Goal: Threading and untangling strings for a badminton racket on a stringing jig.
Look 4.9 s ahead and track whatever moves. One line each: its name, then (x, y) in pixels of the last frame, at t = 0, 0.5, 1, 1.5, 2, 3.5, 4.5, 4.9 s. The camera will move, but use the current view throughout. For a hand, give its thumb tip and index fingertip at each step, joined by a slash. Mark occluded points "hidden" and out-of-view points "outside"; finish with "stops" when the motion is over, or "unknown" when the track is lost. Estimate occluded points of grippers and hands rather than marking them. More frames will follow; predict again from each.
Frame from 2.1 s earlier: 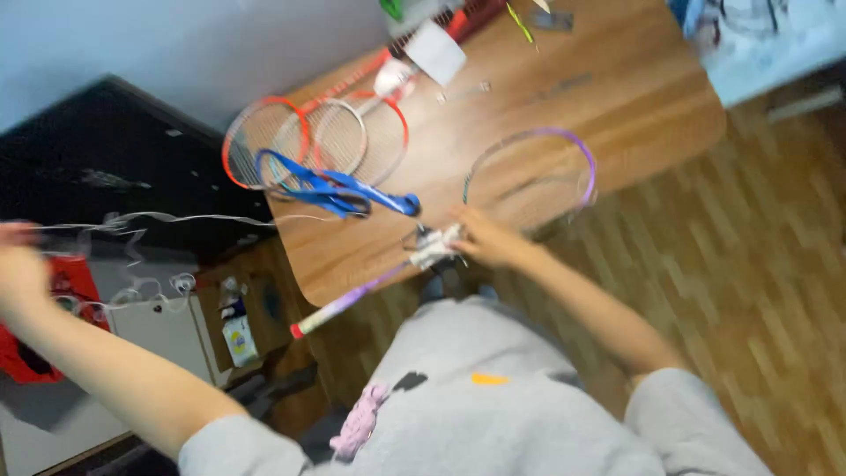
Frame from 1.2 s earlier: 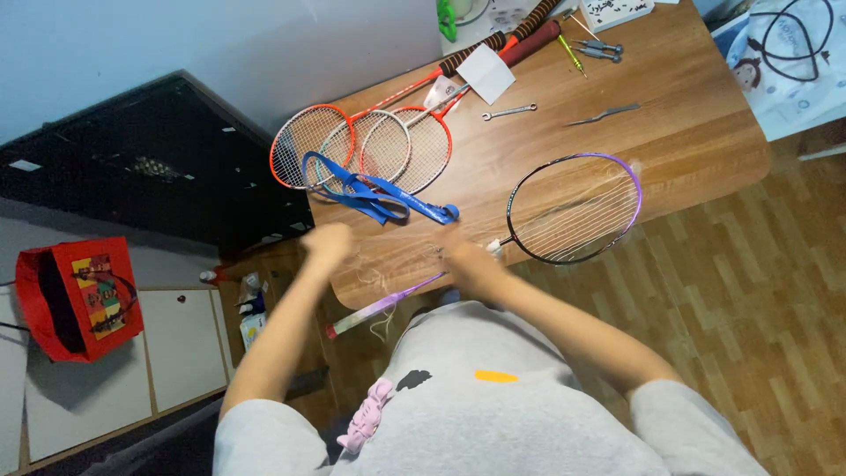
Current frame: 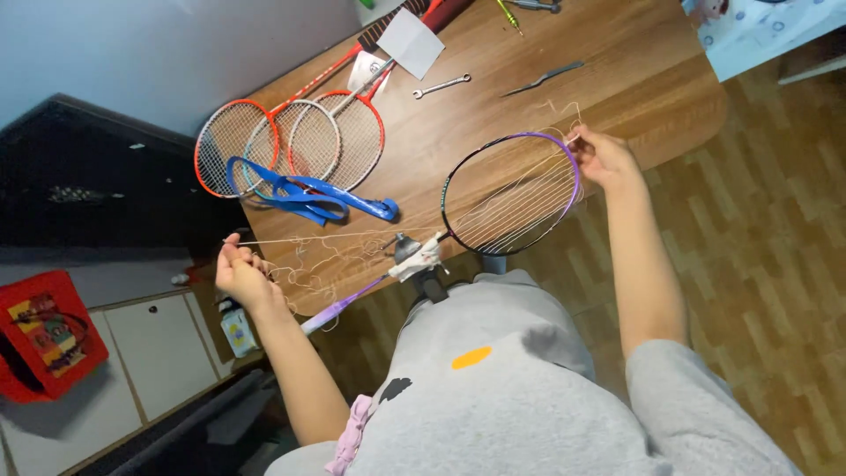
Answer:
white racket string: (397, 233) (411, 228) (585, 136) (610, 134) (643, 129) (607, 143) (604, 140) (611, 138)
left hand: (225, 243)/(240, 236) (228, 264)/(242, 255) (345, 232)/(346, 239) (576, 149)/(574, 147) (618, 139)/(602, 145) (603, 147)/(602, 143) (598, 146)/(596, 144) (599, 146)/(595, 147)
right hand: (579, 130)/(574, 131) (618, 120)/(611, 120) (634, 128)/(628, 120) (651, 128)/(644, 123) (694, 127)/(695, 104) (614, 139)/(609, 143) (611, 141)/(612, 138) (624, 132)/(623, 131)

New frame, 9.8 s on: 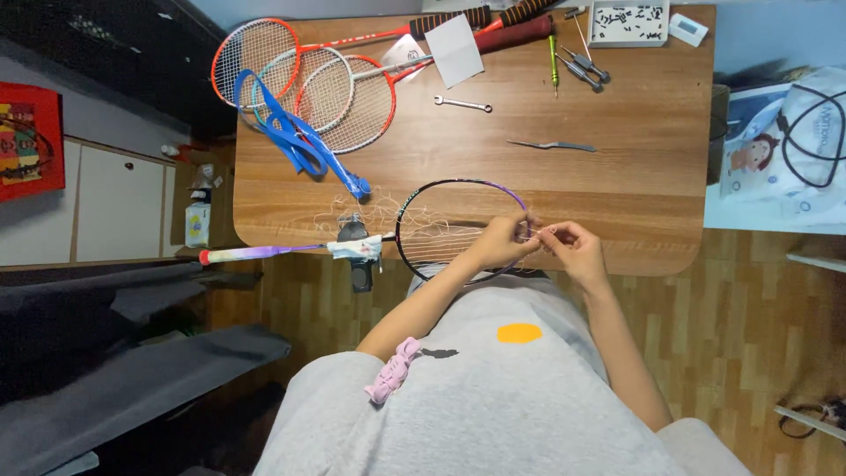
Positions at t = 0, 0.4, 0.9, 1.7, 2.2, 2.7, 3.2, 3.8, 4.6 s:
left hand: (539, 241)/(534, 229) (538, 231)/(538, 232) (537, 216)/(537, 215) (532, 217)/(536, 223) (533, 230)/(536, 232) (537, 227)/(541, 232) (528, 217)/(526, 229) (539, 225)/(540, 228) (534, 230)/(541, 248)
right hand: (545, 234)/(543, 231) (548, 235)/(548, 232) (551, 225)/(550, 223) (562, 217)/(557, 219) (548, 229)/(550, 228) (552, 230)/(553, 228) (556, 229)/(550, 229) (557, 223)/(557, 223) (568, 240)/(560, 231)

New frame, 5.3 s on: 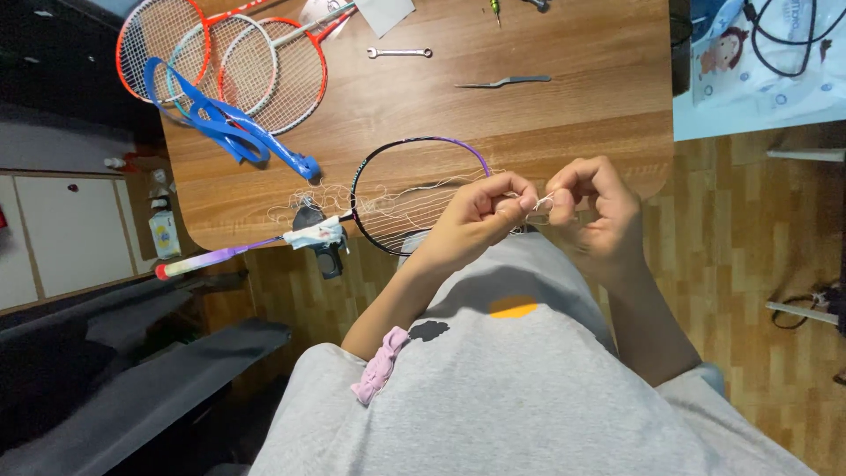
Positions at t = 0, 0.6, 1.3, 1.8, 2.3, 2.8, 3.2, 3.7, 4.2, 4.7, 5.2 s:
left hand: (524, 203)/(530, 208) (518, 200)/(528, 203) (535, 211)/(537, 211) (518, 193)/(515, 192) (521, 198)/(521, 195) (529, 212)/(524, 197) (527, 208)/(523, 196) (529, 213)/(524, 197) (530, 228)/(532, 206) (525, 220)/(529, 200) (521, 211)/(524, 196)
right hand: (551, 193)/(560, 187) (557, 184)/(562, 178) (560, 174)/(568, 180) (563, 178)/(567, 164) (539, 195)/(546, 187) (536, 201)/(546, 191) (533, 209)/(556, 198) (538, 206)/(550, 203) (589, 182)/(592, 184) (557, 203)/(552, 191) (567, 200)/(548, 191)

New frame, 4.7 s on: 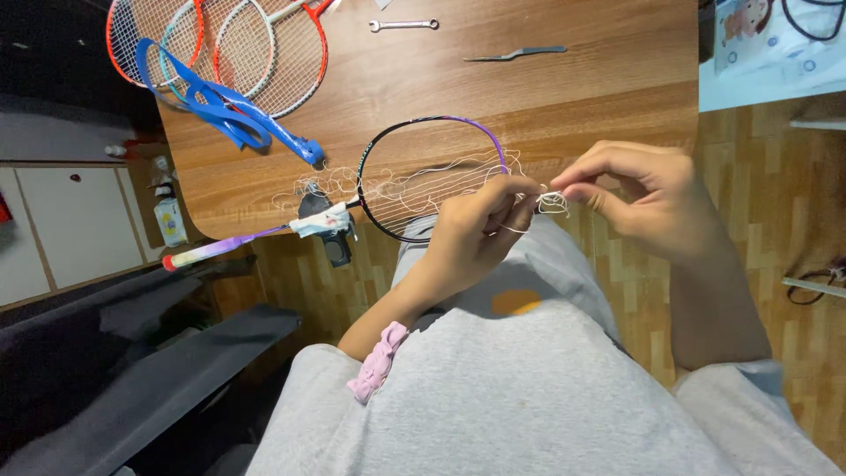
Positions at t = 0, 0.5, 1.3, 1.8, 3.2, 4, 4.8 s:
white racket string: (550, 200) (543, 195) (541, 184) (533, 188) (557, 215) (564, 212) (543, 230)
left hand: (532, 210)/(536, 189) (528, 200)/(531, 185) (521, 194)/(517, 193) (520, 188)/(519, 177) (538, 216)/(538, 206) (542, 220)/(536, 219) (519, 224)/(511, 229)
right hand: (567, 191)/(562, 179) (577, 187)/(556, 178) (579, 170)/(571, 172) (529, 226)/(519, 215) (570, 201)/(574, 200) (573, 191)/(584, 196) (568, 242)/(579, 232)

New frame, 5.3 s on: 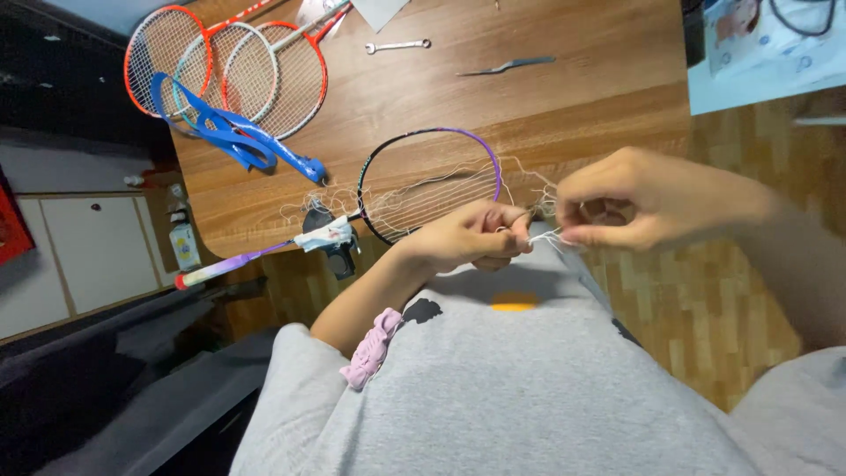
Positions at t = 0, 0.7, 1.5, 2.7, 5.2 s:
white racket string: (546, 235) (550, 206) (540, 211) (535, 229) (659, 215)
left hand: (520, 248)/(517, 248) (521, 228)/(527, 227) (522, 227)/(520, 228) (524, 241)/(526, 242) (553, 202)/(557, 206)
right hand: (571, 252)/(583, 235) (584, 198)/(577, 205) (548, 222)/(553, 216) (545, 232)/(552, 214) unknown

